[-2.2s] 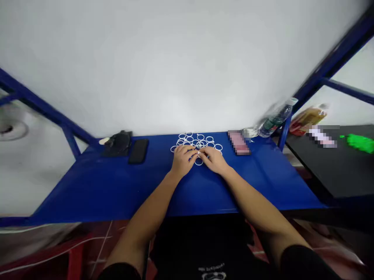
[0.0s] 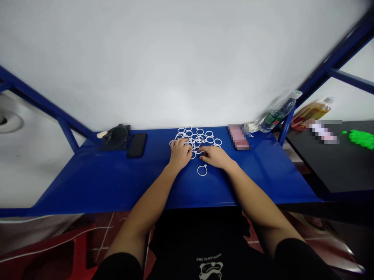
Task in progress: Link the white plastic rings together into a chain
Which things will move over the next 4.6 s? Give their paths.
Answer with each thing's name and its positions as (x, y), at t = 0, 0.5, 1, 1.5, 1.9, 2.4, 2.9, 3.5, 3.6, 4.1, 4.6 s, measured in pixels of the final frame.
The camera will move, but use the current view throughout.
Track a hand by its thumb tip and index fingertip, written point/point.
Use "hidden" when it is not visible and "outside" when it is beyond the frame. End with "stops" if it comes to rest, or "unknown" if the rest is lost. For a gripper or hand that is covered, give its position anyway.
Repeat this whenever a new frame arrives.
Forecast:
white plastic ring: (202, 170) (202, 170) (202, 170) (202, 170) (202, 170) (202, 170) (208, 176) (209, 186) stops
white plastic ring: (199, 150) (197, 148) (199, 150) (200, 154) (199, 152) hidden hidden (194, 169) stops
white plastic ring: hidden hidden hidden hidden hidden (211, 152) (212, 153) (197, 153) (198, 154) (199, 154) (201, 154)
left hand: (190, 149)/(191, 150) (197, 152)/(200, 152) (198, 154)/(200, 155) (196, 153)/(200, 155) (196, 152)/(199, 149) (202, 162)/(205, 161) (210, 174)/(205, 171) (197, 150)/(196, 156) (195, 149)/(196, 155) (197, 150)/(195, 158) (199, 153)/(197, 160)
right hand: (201, 157)/(197, 152) (204, 145)/(202, 148) (202, 148)/(203, 153) (204, 151)/(203, 156) (205, 149)/(199, 150) (217, 145)/(211, 141) (211, 149)/(210, 150) (200, 150)/(197, 149) (201, 151)/(195, 150) (202, 151)/(197, 151) (206, 152)/(198, 153)

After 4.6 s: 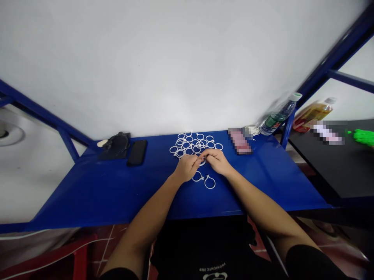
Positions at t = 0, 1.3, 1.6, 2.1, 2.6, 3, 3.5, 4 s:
white plastic ring: (202, 161) (204, 181) stops
white plastic ring: (219, 147) (200, 157) (204, 160) (201, 161) (199, 156) (197, 166) (195, 178) (195, 178)
white plastic ring: hidden hidden hidden hidden (211, 145) (210, 145) (202, 162) (202, 164)
left hand: (200, 159)/(198, 167) (201, 160)/(201, 151) (200, 159)/(201, 159) (198, 157)/(198, 160) (200, 160)/(198, 162) (208, 171)/(201, 175) (200, 158)/(199, 161) (200, 159)/(198, 163)
right hand: (206, 158)/(199, 160) (206, 155)/(202, 152) (205, 157)/(204, 156) (204, 157)/(202, 156) (215, 151)/(207, 142) (219, 152)/(213, 145) (203, 159)/(200, 157) (204, 160)/(201, 159)

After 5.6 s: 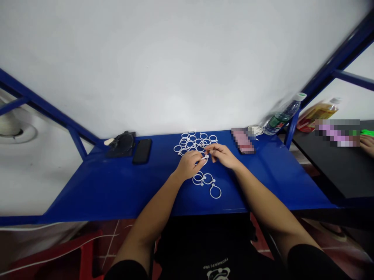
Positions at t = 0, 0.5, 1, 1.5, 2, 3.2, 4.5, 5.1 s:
white plastic ring: (204, 156) (209, 174) stops
white plastic ring: (214, 143) (212, 146) (206, 160) (206, 161) (205, 160) (205, 169) stops
white plastic ring: hidden hidden hidden hidden (196, 161) (196, 154) (203, 164) (211, 166)
left hand: (206, 160)/(203, 163) (212, 170)/(207, 171) (203, 157)/(203, 147) (205, 158)/(203, 162) (199, 155)/(199, 154) (198, 160)/(198, 156) (198, 159)/(199, 160) (194, 152)/(196, 150)
right hand: (210, 152)/(205, 150) (213, 153)/(209, 145) (207, 158)/(205, 156) (210, 157)/(205, 158) (212, 156)/(206, 156) (207, 158)/(201, 153) (200, 160)/(201, 162) (204, 158)/(206, 157)

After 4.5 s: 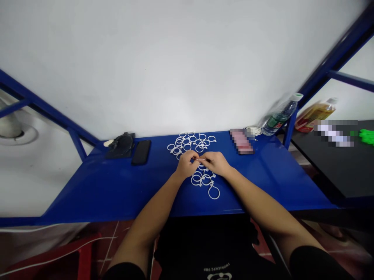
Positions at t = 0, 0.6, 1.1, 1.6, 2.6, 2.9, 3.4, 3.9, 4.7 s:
white plastic ring: (202, 164) (209, 166) (213, 166) stops
white plastic ring: (199, 149) (199, 149) (199, 149) (202, 148) (202, 157) (202, 157) (203, 156) (201, 168) hidden
white plastic ring: (212, 138) (212, 138) (212, 138) (212, 138) (212, 138) (212, 138) (212, 138) (211, 141) (202, 157)
left hand: (196, 159)/(197, 161) (192, 153)/(194, 151) (204, 164)/(206, 162) (199, 156)/(200, 148) (198, 156)/(203, 151) (198, 155)/(203, 151) (200, 156)/(204, 150) (201, 167)/(211, 162) (202, 159)/(202, 153)
right hand: (198, 161)/(199, 162) (203, 158)/(204, 158) (207, 151)/(205, 150) (206, 152)/(204, 151) (204, 157)/(202, 161) (204, 157)/(201, 160) (208, 154)/(203, 155) (213, 146)/(211, 143) (206, 156)/(201, 159)

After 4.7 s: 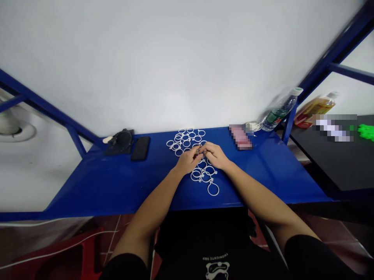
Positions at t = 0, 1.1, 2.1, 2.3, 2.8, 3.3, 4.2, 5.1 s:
white plastic ring: (202, 152) (213, 159) (213, 159) (213, 159) (213, 159) (213, 159) (213, 159) hidden
white plastic ring: hidden (203, 144) (208, 147) (205, 145) (202, 151) (199, 152) hidden hidden
white plastic ring: hidden hidden (179, 153) (179, 153) (179, 153) (179, 153) hidden (192, 152)
left hand: (202, 155)/(202, 148) (194, 149)/(193, 147) (203, 159)/(205, 156) (199, 153)/(199, 145) (201, 155)/(201, 149) (200, 154)/(200, 151) (192, 152)/(191, 152) (193, 154)/(194, 155)
right hand: (205, 151)/(200, 154) (207, 147)/(203, 149) (209, 148)/(207, 148) (205, 145)/(203, 144) (203, 151)/(203, 150) (206, 151)/(203, 152) (204, 149)/(206, 150) (200, 155)/(194, 149)

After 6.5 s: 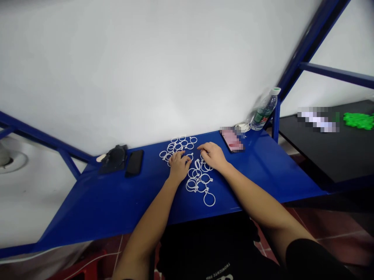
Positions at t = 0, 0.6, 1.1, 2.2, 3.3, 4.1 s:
white plastic ring: (189, 156) (194, 155) (193, 164) (194, 163) (194, 163) hidden
white plastic ring: hidden hidden (169, 156) (184, 152) (187, 163) (193, 162)
left hand: (190, 160)/(190, 160) (195, 161)/(196, 160) (172, 154)/(171, 153) (181, 155)/(182, 149) (189, 158)/(190, 154) (190, 159)/(194, 158)
right hand: (202, 150)/(197, 149) (198, 154)/(193, 154) (202, 155)/(196, 158) (194, 157)/(189, 149) (196, 158)/(192, 159) (197, 160)/(193, 163)

